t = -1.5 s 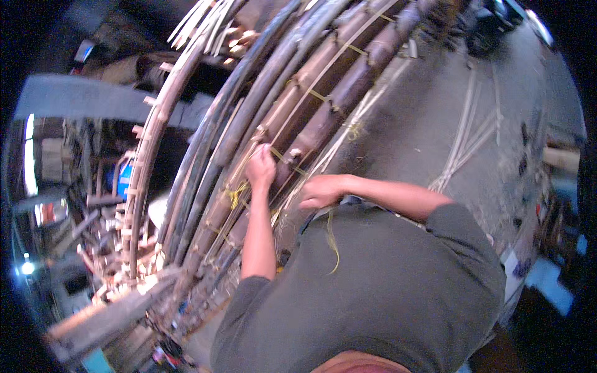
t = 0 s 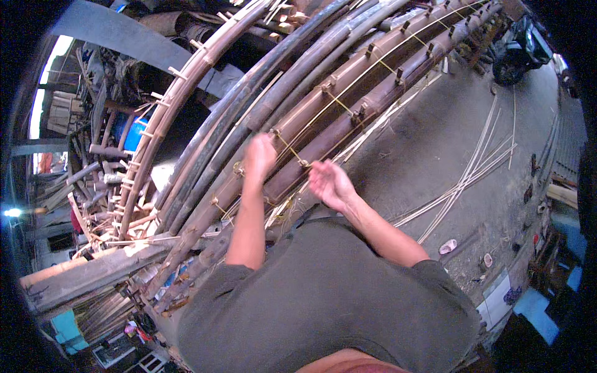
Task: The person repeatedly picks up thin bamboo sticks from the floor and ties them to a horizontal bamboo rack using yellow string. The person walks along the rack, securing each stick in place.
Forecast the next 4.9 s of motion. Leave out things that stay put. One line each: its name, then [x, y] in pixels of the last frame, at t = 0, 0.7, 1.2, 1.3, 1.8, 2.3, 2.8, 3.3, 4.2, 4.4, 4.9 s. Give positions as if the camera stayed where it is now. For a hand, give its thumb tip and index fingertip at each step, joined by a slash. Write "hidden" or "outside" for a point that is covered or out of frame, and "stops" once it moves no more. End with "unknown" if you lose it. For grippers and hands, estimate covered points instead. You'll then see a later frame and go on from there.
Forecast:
yellow string: hidden [255, 191] [255, 191] [255, 191] [216, 198] [259, 195] [260, 172] [226, 198] [226, 198] [226, 198] hidden
yellow string: hidden [224, 215] [224, 215] [224, 215] [224, 215] [224, 215] [224, 215] [195, 205] [237, 203] [259, 172] hidden
left hand: [276, 136]/[274, 134] [286, 145]/[287, 145] [266, 107]/[262, 109] [256, 117]/[253, 116] [256, 183]/[252, 175] [253, 177]/[256, 177] [228, 147]/[229, 147] [229, 213]/[230, 208] [224, 168]/[222, 169] [225, 161]/[220, 157] [400, 125]/[401, 113]
right hand: [326, 162]/[316, 165] [298, 195]/[308, 192] [291, 210]/[296, 200] [282, 224]/[283, 215] [210, 184]/[223, 181] [266, 231]/[281, 227] [244, 255]/[248, 243] [179, 234]/[189, 233] [251, 255]/[254, 251] [287, 235]/[288, 229] [404, 219]/[406, 218]

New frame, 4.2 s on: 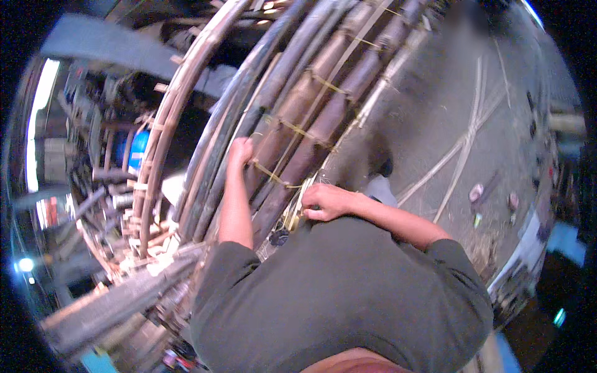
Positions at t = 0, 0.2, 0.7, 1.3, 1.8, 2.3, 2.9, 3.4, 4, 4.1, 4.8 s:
thin pale bamboo stick: [469, 140] [469, 140] [469, 140] [469, 140] [469, 140] [477, 129] [538, 43] outside outside outside outside
yellow string: [271, 174] [291, 136] hidden hidden hidden hidden hidden hidden hidden hidden hidden
left hand: [251, 139]/[248, 143] [254, 128]/[246, 128] [419, 56]/[415, 48] [450, 111]/[446, 111] [453, 113]/[449, 108] [454, 115]/[449, 111] [485, 70]/[481, 67] [435, 22]/[432, 31] outside/[367, 2] outside outside
right hand: [308, 213]/[309, 210] [343, 182]/[341, 177] [444, 150]/[444, 151] [467, 162]/[463, 166] [465, 144]/[465, 145] [471, 141]/[469, 142] [525, 68]/[524, 67] outside [453, 25]/[451, 30] [462, 28]/[460, 32] [485, 10]/[483, 11]

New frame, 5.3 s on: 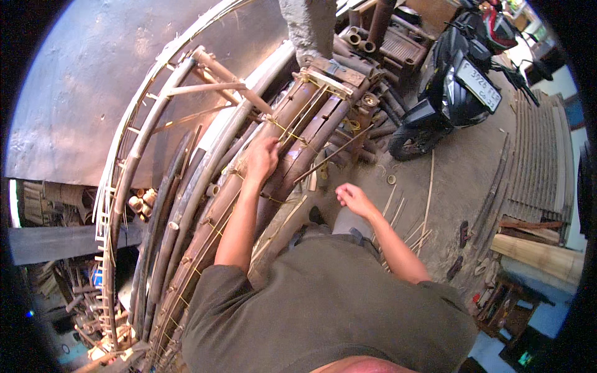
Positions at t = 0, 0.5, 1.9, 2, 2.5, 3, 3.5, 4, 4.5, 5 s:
yellow string: [322, 86] [322, 86] [326, 85] [331, 94] [316, 78] [336, 72] [307, 78] [315, 86] stops
yellow string: [269, 197] [269, 197] [269, 197] [269, 197] [269, 197] [269, 197] [269, 197] [228, 196] [252, 194] [244, 183]
left hand: [278, 145]/[276, 142] [288, 143]/[284, 144] [291, 97]/[286, 102] [319, 102]/[313, 101] [317, 99]/[314, 102] [283, 57]/[287, 62] [240, 108]/[238, 111] [253, 186]/[249, 179] [247, 185]/[250, 185] [222, 153]/[222, 156]
right hand: [339, 192]/[339, 195] [307, 128]/[303, 132] [343, 134]/[340, 137] [359, 114]/[353, 116] [284, 80]/[291, 82] [396, 99]/[397, 115] [398, 198]/[386, 200] [222, 197]/[227, 202] [263, 231]/[277, 226] [261, 211]/[269, 214]

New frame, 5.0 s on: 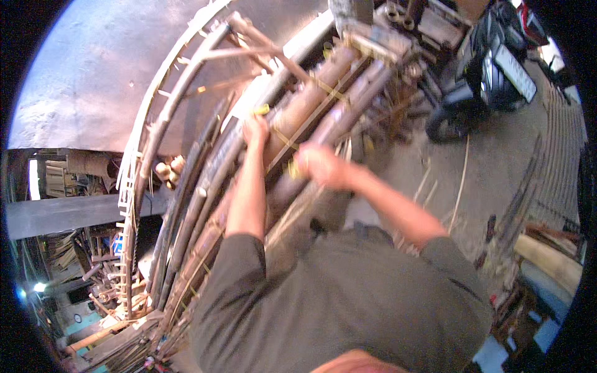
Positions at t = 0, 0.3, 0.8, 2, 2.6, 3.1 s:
yellow string: [253, 193] [253, 193] [254, 197] [249, 193] [241, 213] [241, 213]
yellow string: [222, 234] [222, 234] [222, 234] hidden [220, 223] [223, 252]
left hand: [259, 114]/[259, 118] [249, 123]/[253, 125] [259, 188]/[254, 181] [225, 147]/[227, 147] [233, 226]/[230, 216] [222, 225]/[226, 221]
right hand: [302, 169]/[308, 173] [298, 180]/[311, 180] [285, 212]/[278, 208] [274, 240]/[275, 235] [214, 236]/[216, 244] [204, 256]/[217, 259]

